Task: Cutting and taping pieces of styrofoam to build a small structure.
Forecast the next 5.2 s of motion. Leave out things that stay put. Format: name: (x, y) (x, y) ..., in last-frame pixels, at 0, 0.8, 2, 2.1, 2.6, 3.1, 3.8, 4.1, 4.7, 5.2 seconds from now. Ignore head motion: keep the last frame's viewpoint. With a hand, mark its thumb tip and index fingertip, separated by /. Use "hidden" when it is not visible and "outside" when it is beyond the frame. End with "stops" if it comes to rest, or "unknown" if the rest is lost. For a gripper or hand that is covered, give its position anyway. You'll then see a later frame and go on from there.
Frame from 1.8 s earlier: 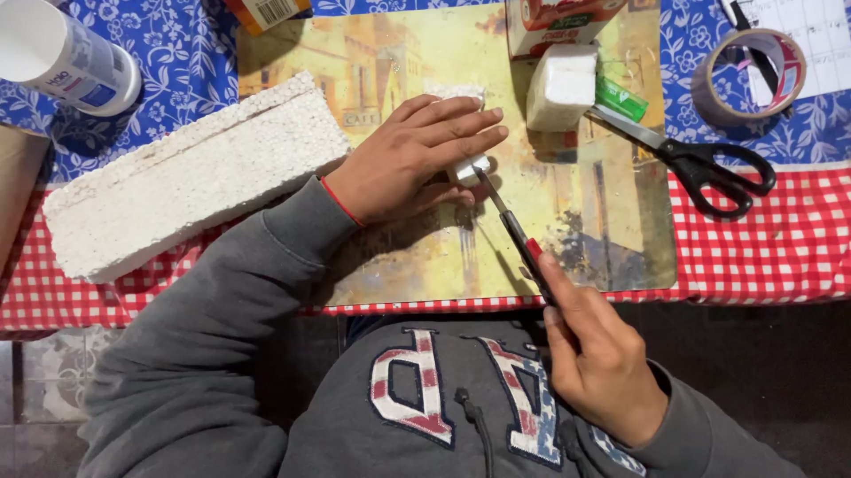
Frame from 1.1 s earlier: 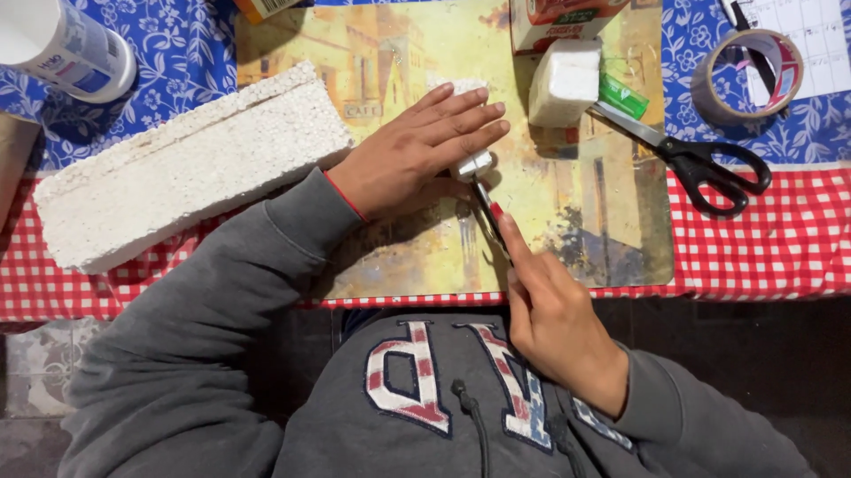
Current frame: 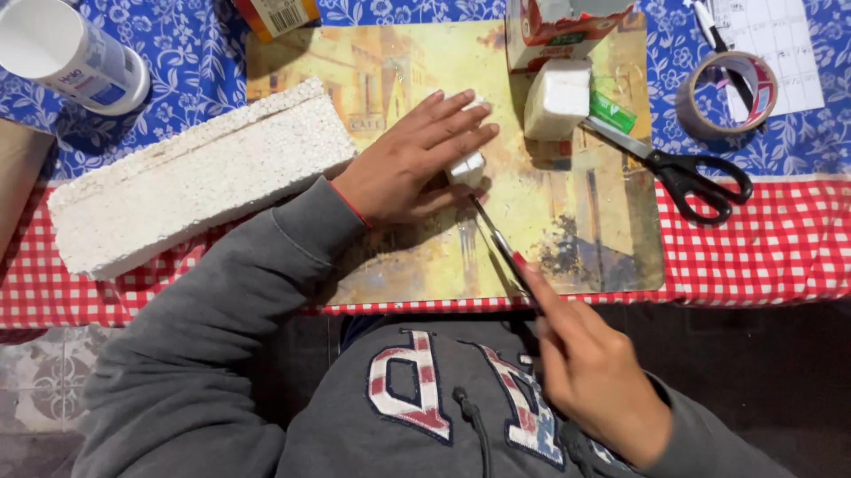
red utility knife: (516, 266) (563, 258) (513, 230) (509, 231) (498, 225) (499, 229) (577, 244) (570, 202) (518, 154) (518, 154)
thin styrofoam slice: (467, 165) (478, 167) (459, 151) (461, 161) (460, 159) (460, 158) (438, 134) (445, 144) (468, 151) (460, 157)
thin styrofoam slice: hidden hidden hidden hidden hidden hidden (414, 142) (417, 147) (436, 169) (427, 157)
left hand: (470, 193)/(496, 125) (473, 201)/(469, 164) (453, 157)/(448, 120) (455, 162)/(476, 128) (458, 156)/(468, 130) (454, 153)/(464, 128) (435, 132)/(431, 98) (445, 154)/(441, 106) (465, 171)/(461, 121) (458, 163)/(450, 100)
right hand: (543, 335)/(530, 265) (582, 309)/(585, 252) (535, 282)/(530, 225) (533, 287)/(526, 228) (522, 283)/(512, 220) (527, 288)/(512, 229) (593, 284)/(608, 235) (585, 244)/(610, 183) (480, 217)/(475, 107) (489, 209)/(465, 128)

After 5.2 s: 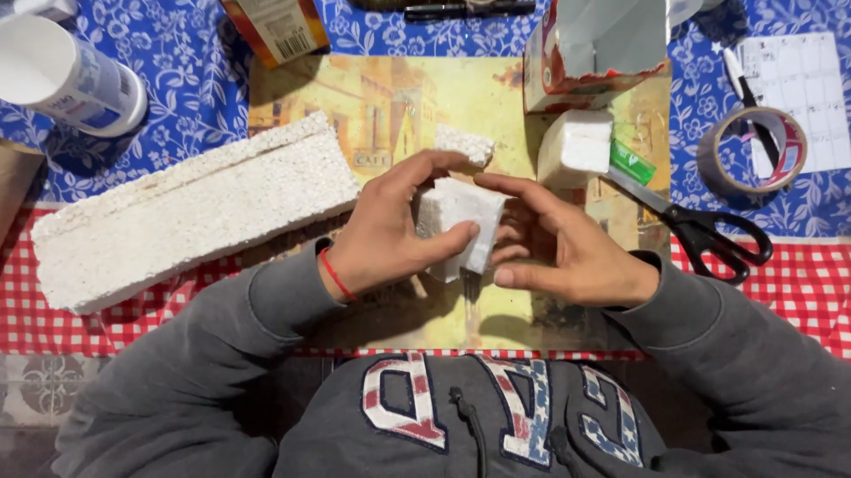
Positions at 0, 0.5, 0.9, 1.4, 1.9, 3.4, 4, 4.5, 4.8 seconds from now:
thick styrofoam block: (577, 147) (577, 147) (577, 147) (573, 155) (534, 214) (510, 248) (510, 246) (473, 251) (466, 261)
thin styrofoam slice: (471, 219) (499, 204) (490, 207) (474, 201) (481, 205) (473, 249) (476, 212) (512, 284) (507, 283)
thin styrofoam slice: (436, 228) (411, 141) (393, 145) stops
left hand: (468, 228)/(463, 159) (429, 166)/(422, 106) (472, 264)/(468, 154) (480, 254)/(467, 156) (481, 274)/(479, 160) (460, 278)/(489, 204) (480, 272)/(528, 226) (468, 306)/(502, 218) (484, 314)/(506, 235)
right hand: (499, 276)/(478, 186) (529, 231)/(506, 188) (529, 229)/(515, 189) (561, 173)/(595, 117) (511, 253)/(539, 172) (508, 271)/(516, 199) (492, 280)/(491, 204) (530, 304)/(493, 188) (528, 297)/(491, 188)

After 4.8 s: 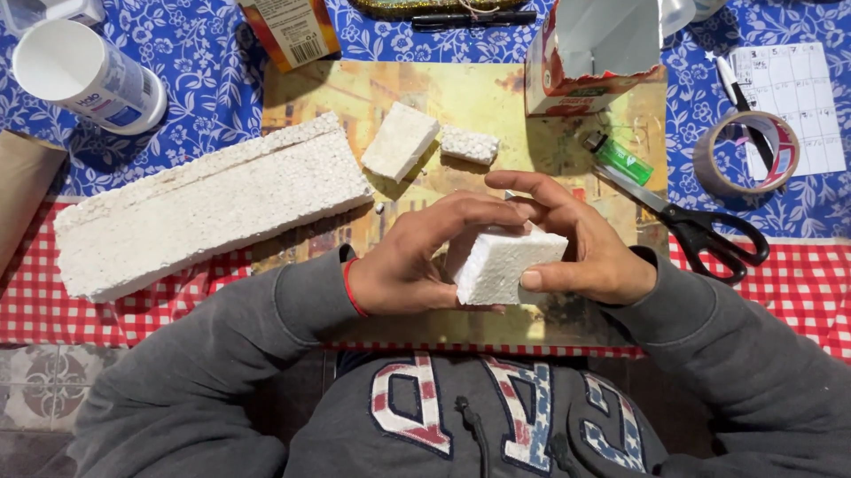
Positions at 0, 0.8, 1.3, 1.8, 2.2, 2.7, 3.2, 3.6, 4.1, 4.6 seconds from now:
thick styrofoam block: (471, 250) (466, 245) (460, 235) (392, 205) (434, 250) (411, 250) (315, 159) (266, 191) (400, 241) (452, 238)
thin styrofoam slice: (511, 267) (498, 218) (489, 212) (470, 232) (456, 248) (444, 248) (373, 151) (337, 173) (435, 240) (457, 222)
thin styrofoam slice: (400, 141) (400, 141) (400, 141) (400, 141) (400, 141) (409, 161) (412, 100) stops
left hand: (488, 299)/(509, 219) (502, 259)/(509, 163) (501, 254)/(491, 157) (448, 256)/(454, 187) (443, 329)/(473, 168) (403, 292)/(424, 209) (355, 218)/(319, 120) (319, 243)/(258, 148) (382, 266)/(404, 205) (438, 270)/(449, 187)
right hand: (531, 281)/(495, 180) (531, 211)/(471, 200) (525, 208)/(478, 190) (529, 211)/(523, 186) (506, 242)/(510, 221) (482, 385)/(436, 315) (462, 381)/(416, 300) (398, 347)/(362, 264) (455, 248)/(428, 186) (470, 260)/(466, 202)

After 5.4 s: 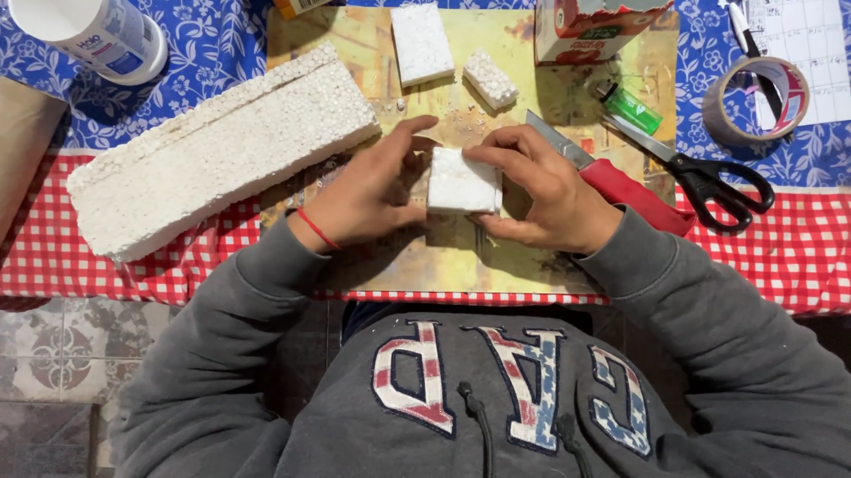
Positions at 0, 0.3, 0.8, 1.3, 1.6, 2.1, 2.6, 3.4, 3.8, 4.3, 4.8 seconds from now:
red utility knife: (608, 179) (608, 179) (608, 179) (608, 179) (614, 174) (587, 224) (540, 214) (520, 216) (517, 221) (626, 214) (590, 145)
thick styrofoam block: (463, 190) (464, 190) (465, 189) (479, 193) (478, 192) (481, 180) (481, 179) (479, 182) (480, 177) (475, 176) (444, 182)
thin styrofoam slice: (463, 178) (464, 177) (465, 178) (490, 183) (490, 184) (492, 172) (487, 170) (485, 174) (486, 168) (483, 167) (490, 183)
left hand: (429, 214)/(437, 119) (421, 204)/(429, 140) (445, 193)/(432, 88) (457, 187)/(475, 155) (456, 202)/(469, 162) (461, 204)/(463, 156) (459, 191)/(463, 154) (455, 180)/(459, 156) (460, 199)/(461, 162) (459, 209)/(461, 151) (476, 235)/(461, 134)
right hand: (483, 219)/(471, 152) (483, 220)/(471, 151) (483, 223)/(470, 155) (505, 235)/(500, 162) (603, 211)/(623, 164) (560, 278)/(582, 211) (522, 281)/(529, 206) (515, 289)/(519, 210) (516, 300)/(522, 209) (611, 272)/(635, 200) (528, 234)/(542, 170)

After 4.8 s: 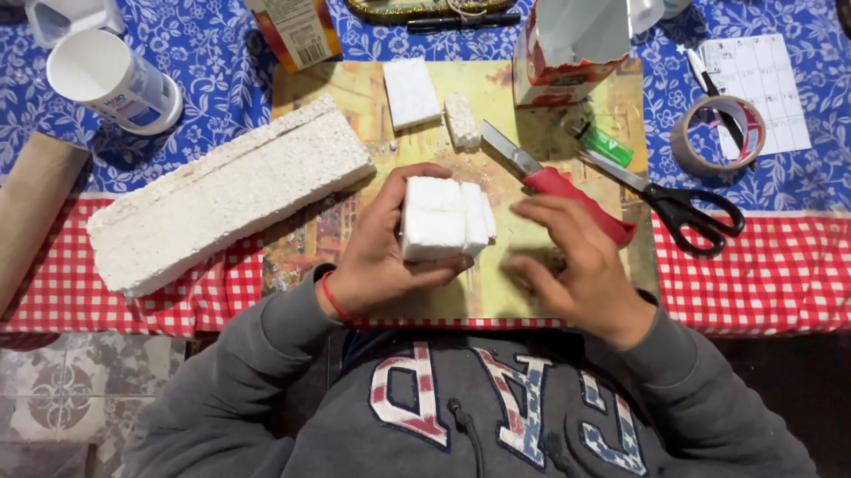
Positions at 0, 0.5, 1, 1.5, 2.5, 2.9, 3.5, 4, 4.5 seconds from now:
thick styrofoam block: (432, 219) (457, 240) (473, 245) (562, 101) (654, 202) (493, 237) (476, 263) (479, 278) (477, 273)
thin styrofoam slice: (475, 219) (495, 265) (507, 262) (575, 66) (646, 139) (466, 201) (461, 244) (468, 256) hidden
open red and white carton: (569, 49) (569, 49) (569, 49) (569, 49) (508, 175) (434, 237) (464, 235) (483, 237) (476, 232)
left hand: (463, 266)/(446, 176) (488, 276)/(485, 214) (489, 278)/(502, 220) (559, 121)/(534, 20) (466, 231)/(470, 145) (461, 275)/(448, 198) (440, 266)/(447, 202) (450, 261)/(460, 206) (489, 318)/(465, 224)
right hand: (513, 264)/(522, 206) (468, 281)/(484, 221) (518, 304)/(492, 200) (561, 118)/(556, 83) (734, 244)/(703, 145) (536, 260)/(495, 174) (525, 302)/(492, 227) (521, 302)/(493, 232) (525, 288)/(484, 218)

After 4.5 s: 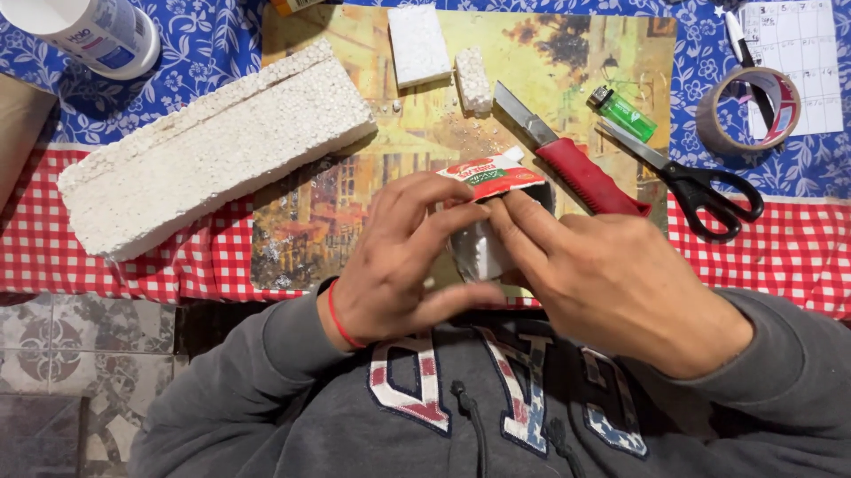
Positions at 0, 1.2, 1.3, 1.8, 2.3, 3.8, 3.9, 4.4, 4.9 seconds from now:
thick styrofoam block: (484, 255) (486, 252) (490, 251) (493, 253) (504, 238) (500, 241) (496, 241) hidden hidden
thin styrofoam slice: hidden (489, 230) (493, 229) (500, 218) (509, 215) (504, 215) (503, 210) hidden hidden
open red and white carton: (495, 215) (502, 231) (506, 230) (503, 230) (513, 216) (512, 223) (508, 224) (487, 227) (495, 235)
left hand: (496, 305)/(477, 203) (460, 295)/(466, 220) (465, 295)/(470, 221) (454, 281)/(472, 219) (462, 244)/(471, 217) (461, 249)/(464, 220) (472, 266)/(464, 215) (456, 267)/(436, 227) (445, 263)/(446, 231)
right hand: (535, 274)/(496, 195) (536, 278)/(510, 238) (535, 283)/(509, 239) (534, 289)/(514, 247) (505, 250)/(523, 167) (505, 252)/(519, 169) (508, 254)/(521, 167) (517, 263)/(520, 172) (519, 272)/(524, 184)

